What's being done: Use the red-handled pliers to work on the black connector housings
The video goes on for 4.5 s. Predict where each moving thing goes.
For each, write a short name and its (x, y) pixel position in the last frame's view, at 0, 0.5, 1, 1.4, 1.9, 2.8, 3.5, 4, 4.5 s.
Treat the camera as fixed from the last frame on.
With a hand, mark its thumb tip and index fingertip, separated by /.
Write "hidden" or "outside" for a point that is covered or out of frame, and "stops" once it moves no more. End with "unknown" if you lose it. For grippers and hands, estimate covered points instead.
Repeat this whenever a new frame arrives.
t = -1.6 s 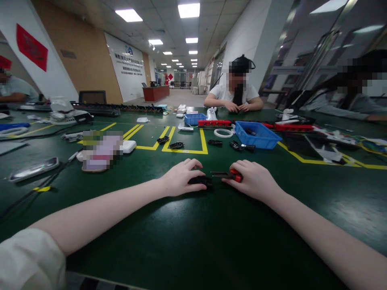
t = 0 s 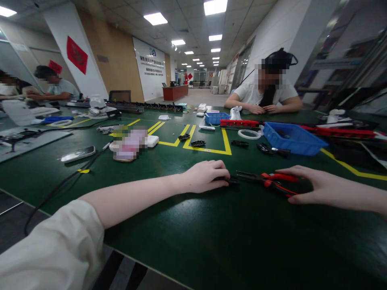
red-handled needle-nose pliers: (270, 180) (267, 163) (255, 169) (271, 177) (277, 178) (276, 178) (271, 183) stops
black connector housing: (228, 181) (228, 180) (223, 180) (221, 179) (219, 175) (220, 182) stops
left hand: (228, 185)/(228, 180) (227, 183)/(228, 179) (223, 184)/(224, 180) (220, 178)/(223, 179) (218, 180)/(221, 177) (224, 193)/(228, 169) (225, 187)/(224, 178) stops
right hand: (279, 176)/(280, 165) (277, 172)/(285, 139) (261, 172)/(264, 159) (281, 176)/(288, 166) (290, 172)/(288, 168) (286, 173)/(287, 168) (280, 183)/(282, 168) (276, 182)/(280, 170) (277, 184)/(286, 170)

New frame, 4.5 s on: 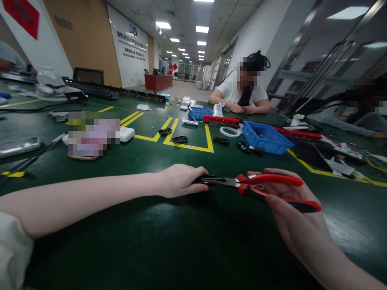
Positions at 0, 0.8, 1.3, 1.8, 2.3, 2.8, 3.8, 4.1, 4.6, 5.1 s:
left hand: (207, 188)/(206, 179) (206, 191)/(205, 178) (207, 197)/(206, 182) (207, 199)/(205, 182) (205, 198)/(205, 182) (205, 198)/(205, 182) (201, 196)/(207, 183) (201, 196)/(206, 183) (203, 198)/(206, 183) (204, 197)/(206, 184)
right hand: (261, 187)/(268, 171) (263, 179)/(263, 169) (255, 179)/(253, 171) stops

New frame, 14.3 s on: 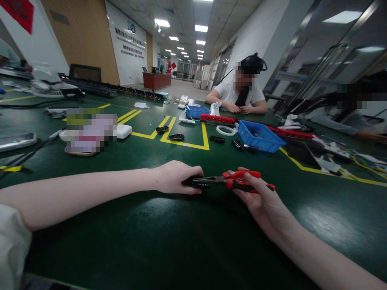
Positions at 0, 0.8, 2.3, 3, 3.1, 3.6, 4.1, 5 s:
red-handled needle-nose pliers: (233, 180) (237, 180) (237, 179) (234, 180) (233, 180) (231, 181) (235, 181) (251, 175)
right hand: (241, 171)/(239, 167) (244, 170)/(243, 166) (249, 170)/(245, 165) (246, 171)/(243, 167) (243, 172)/(241, 167) (242, 172)/(239, 166) (247, 170)/(241, 165) (265, 162)/(258, 161)

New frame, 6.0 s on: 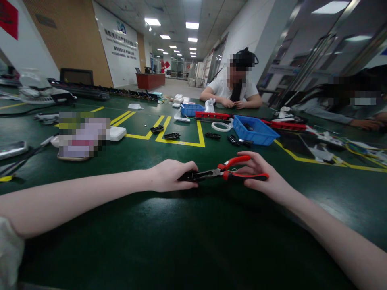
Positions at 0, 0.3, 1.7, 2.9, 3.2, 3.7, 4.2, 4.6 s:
red-handled needle-nose pliers: (230, 171) (231, 174) (231, 179) (223, 186) (226, 182) (228, 181) (225, 180) (223, 180)
black connector housing: (190, 176) (191, 176) (191, 181) (195, 189) (196, 188) (195, 186) stops
left hand: (195, 185)/(196, 174) (195, 185)/(195, 173) (195, 191)/(197, 179) (200, 200)/(201, 186) (198, 197)/(208, 183) (198, 197)/(199, 191) (198, 197)/(196, 191) (198, 196)/(196, 189)
right hand: (240, 179)/(238, 154) (242, 191)/(235, 161) (226, 182)/(229, 177) (215, 190)/(224, 184) (217, 187)/(226, 181) (221, 185)/(228, 181) (218, 183)/(225, 180) (218, 183)/(226, 181)

